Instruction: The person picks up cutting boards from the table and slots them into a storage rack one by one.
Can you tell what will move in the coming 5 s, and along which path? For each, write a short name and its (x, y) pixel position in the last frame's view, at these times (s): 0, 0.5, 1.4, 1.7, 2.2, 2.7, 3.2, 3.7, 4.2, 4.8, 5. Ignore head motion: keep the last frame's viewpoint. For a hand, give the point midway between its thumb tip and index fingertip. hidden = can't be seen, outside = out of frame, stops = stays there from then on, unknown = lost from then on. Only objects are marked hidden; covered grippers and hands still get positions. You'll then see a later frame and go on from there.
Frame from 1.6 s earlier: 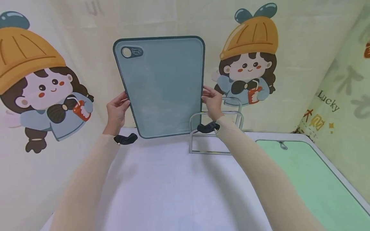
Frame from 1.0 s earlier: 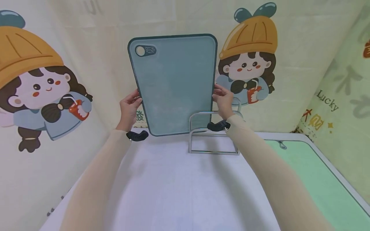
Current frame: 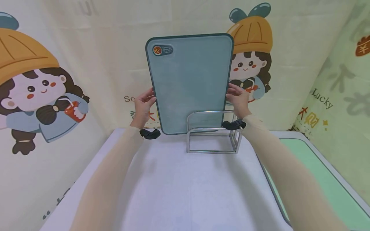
blue cutting board: (191, 85) (200, 85) (210, 87) (212, 89) stops
left hand: (154, 91) (162, 91) (172, 91) (174, 92) (174, 91) (175, 92) (176, 91) (177, 90) (177, 89) stops
right hand: (227, 88) (236, 87) (247, 89) (248, 91) (249, 91) (249, 91) (250, 91) (250, 91) stops

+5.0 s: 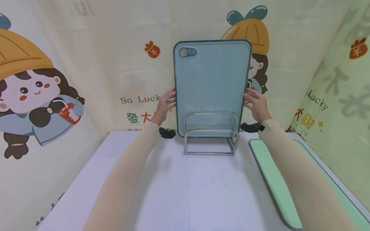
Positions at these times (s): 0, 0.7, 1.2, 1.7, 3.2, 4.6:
left hand: (173, 89) (168, 93) (172, 103) (180, 111) (217, 144) (250, 156)
right hand: (247, 90) (248, 93) (250, 100) (242, 108) (251, 131) (294, 142)

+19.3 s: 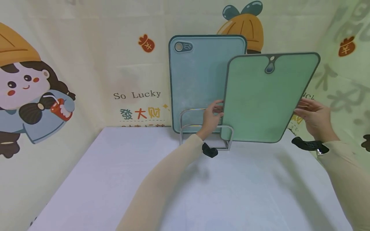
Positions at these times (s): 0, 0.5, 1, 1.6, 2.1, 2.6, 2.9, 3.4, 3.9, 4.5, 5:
green cutting board: (264, 99) (254, 99) (246, 98) (235, 97) (228, 96) (222, 95) (218, 95) (211, 98) stops
left hand: (225, 106) (217, 105) (209, 104) (199, 104) (191, 103) (186, 103) (182, 103) (176, 104) stops

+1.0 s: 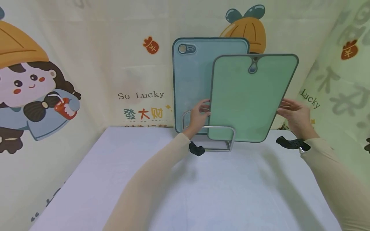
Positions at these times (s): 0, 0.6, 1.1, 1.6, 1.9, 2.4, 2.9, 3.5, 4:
green cutting board: (248, 99) (237, 99) (230, 97) (224, 96) (221, 96) (214, 99) stops
left hand: (211, 105) (201, 105) (194, 104) (189, 103) (185, 104) (179, 105) stops
right hand: (281, 102) (269, 101) (261, 100) (256, 99) (252, 100) (245, 102) stops

